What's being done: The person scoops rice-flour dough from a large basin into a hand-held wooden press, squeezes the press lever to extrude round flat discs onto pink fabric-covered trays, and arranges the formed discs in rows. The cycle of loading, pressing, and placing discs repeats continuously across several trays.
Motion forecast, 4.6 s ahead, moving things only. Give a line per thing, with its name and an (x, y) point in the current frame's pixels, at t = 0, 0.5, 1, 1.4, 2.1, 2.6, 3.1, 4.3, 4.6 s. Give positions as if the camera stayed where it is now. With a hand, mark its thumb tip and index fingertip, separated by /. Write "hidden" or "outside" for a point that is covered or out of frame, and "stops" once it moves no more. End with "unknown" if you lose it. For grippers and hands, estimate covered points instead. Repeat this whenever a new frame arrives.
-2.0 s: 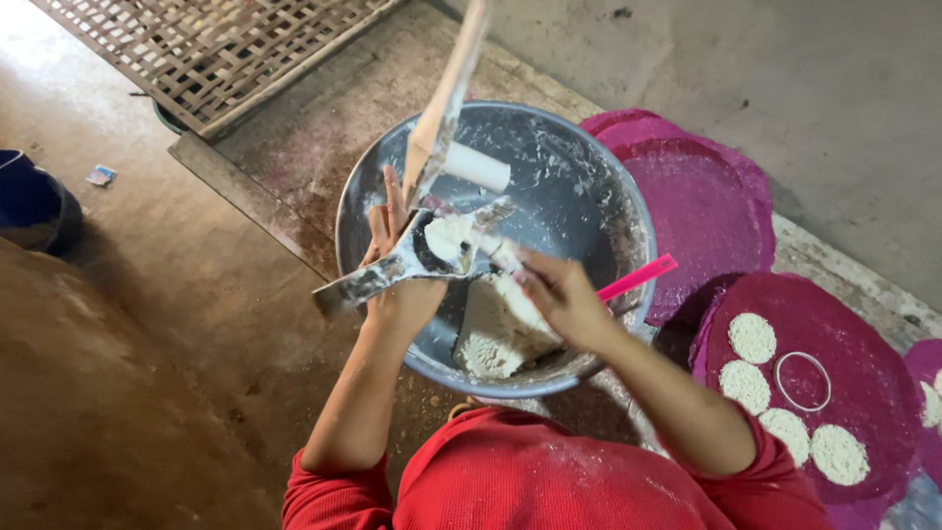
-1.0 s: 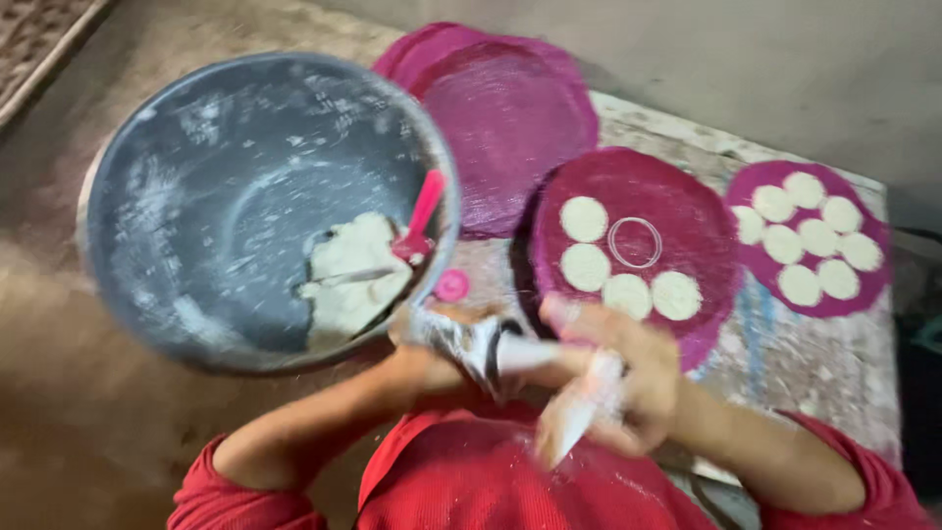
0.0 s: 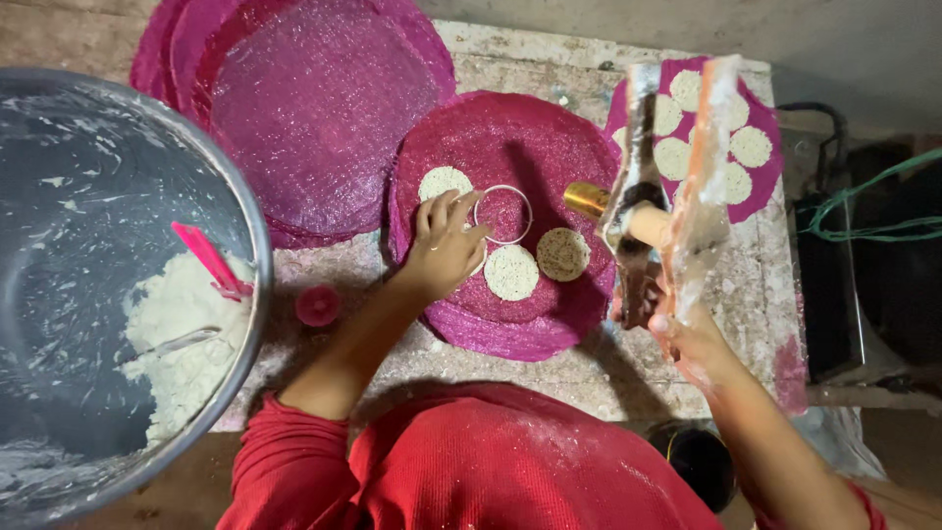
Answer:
wooden dough press: (651, 224) (564, 242) (528, 197) (540, 174) (533, 175) (538, 184) (680, 204) (585, 175) (584, 181)
white ring mold: (502, 215) (502, 213) (502, 213) (502, 213) (502, 213) (502, 213) (506, 215) (555, 202) (555, 202)
left hand: (484, 246)/(489, 228) (458, 121)/(495, 125) (429, 105)/(438, 115) (445, 77)/(458, 89) (445, 77)/(458, 88) (463, 94)/(482, 100) (488, 248)/(518, 174) (512, 68)/(522, 95) (515, 83)/(518, 110)
right hand: (662, 324)/(644, 257) (624, 259)/(592, 291) (575, 211)/(581, 268) (580, 198)/(584, 232) (576, 195)/(583, 238) (579, 219)/(561, 218) (707, 273)/(647, 251) (631, 190)/(634, 241) (627, 192)/(634, 238)

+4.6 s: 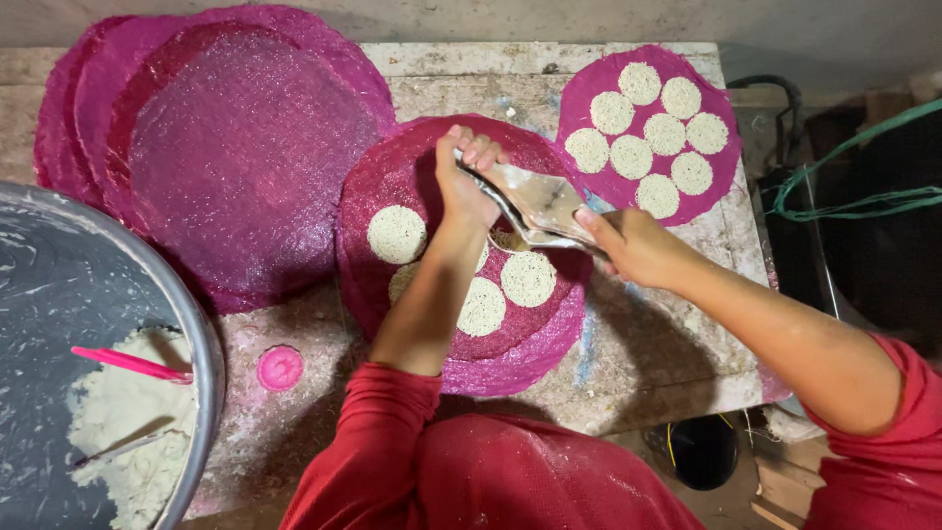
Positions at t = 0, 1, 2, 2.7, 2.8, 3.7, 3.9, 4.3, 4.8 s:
wooden dough press: (537, 206) (566, 137) outside outside outside outside outside outside outside
dough-covered knife: (125, 445) (125, 445) (125, 445) (125, 445) (125, 445) (61, 419) (97, 409) (146, 494) outside
left hand: (450, 114)/(458, 140) (507, 106)/(506, 126) outside outside outside outside outside outside outside
right hand: (582, 212)/(598, 254) (600, 177)/(619, 179) outside outside outside (134, 410)/(126, 383) (159, 401)/(174, 383) (189, 462)/(173, 458) outside

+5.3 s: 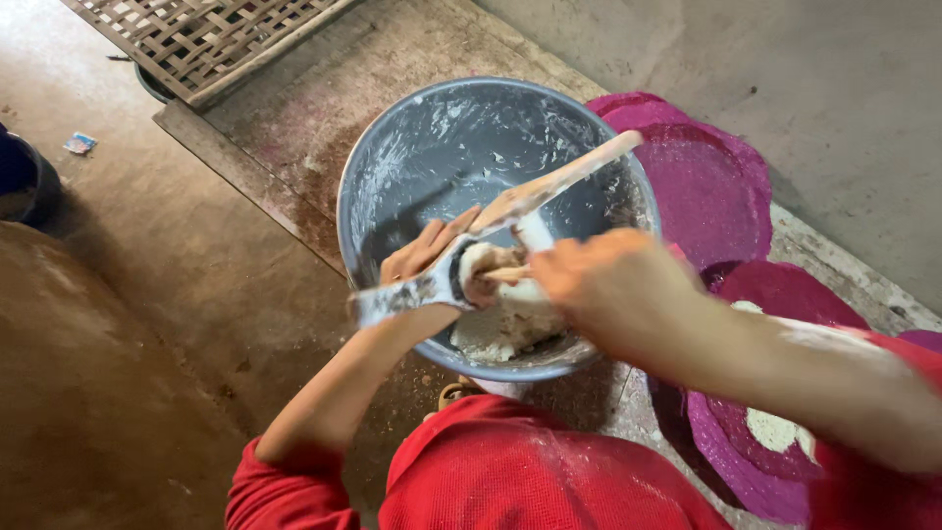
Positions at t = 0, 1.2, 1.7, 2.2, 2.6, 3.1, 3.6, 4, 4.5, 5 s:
wooden dough press: (483, 253) (477, 251) (412, 196) (398, 168) (640, 316) (771, 521) outside outside (926, 402) (918, 406)
dough-covered knife: (508, 274) (489, 282) (468, 256) (485, 258) (485, 277) (484, 301) stops
left hand: (485, 280)/(476, 226) (483, 280)/(472, 223) (430, 214)/(410, 163) (421, 186)/(396, 143) (588, 366)/(604, 324) (737, 524)/(741, 504) (931, 475)/outside outside (903, 279)/(919, 290) (855, 323)/(834, 336)
right hand: (583, 290)/(571, 280) (538, 290)/(534, 276) (513, 287)/(504, 260) (524, 290)/(510, 260) (775, 321)/(707, 247) outside outside outside/(914, 511) outside/(899, 479) outside/(898, 462)

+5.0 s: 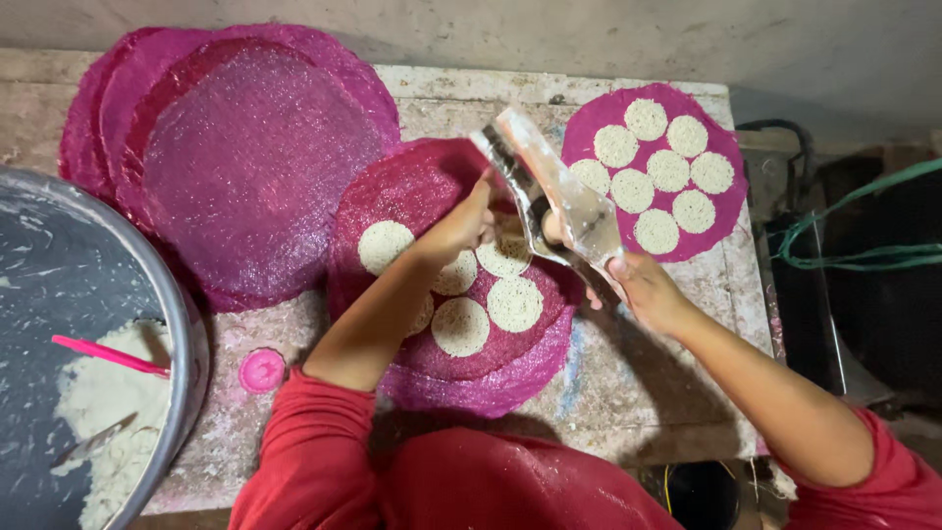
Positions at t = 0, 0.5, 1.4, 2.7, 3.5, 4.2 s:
wooden dough press: (567, 221) (656, 252) (713, 339) (631, 368) (465, 329) (441, 298)
white ring mold: (503, 249) (504, 247) (442, 190) (419, 329) (409, 342) (409, 342)
left hand: (491, 167)/(503, 180) (475, 271)/(508, 196) (388, 194)/(394, 191) (431, 366)/(431, 351) (294, 240)/(334, 258) (298, 227)/(322, 246)
right hand: (611, 257)/(585, 278) (682, 322)/(616, 283) (727, 427)/(645, 358) (655, 463)/(581, 377) (523, 323)/(533, 367) (487, 311)/(530, 337)

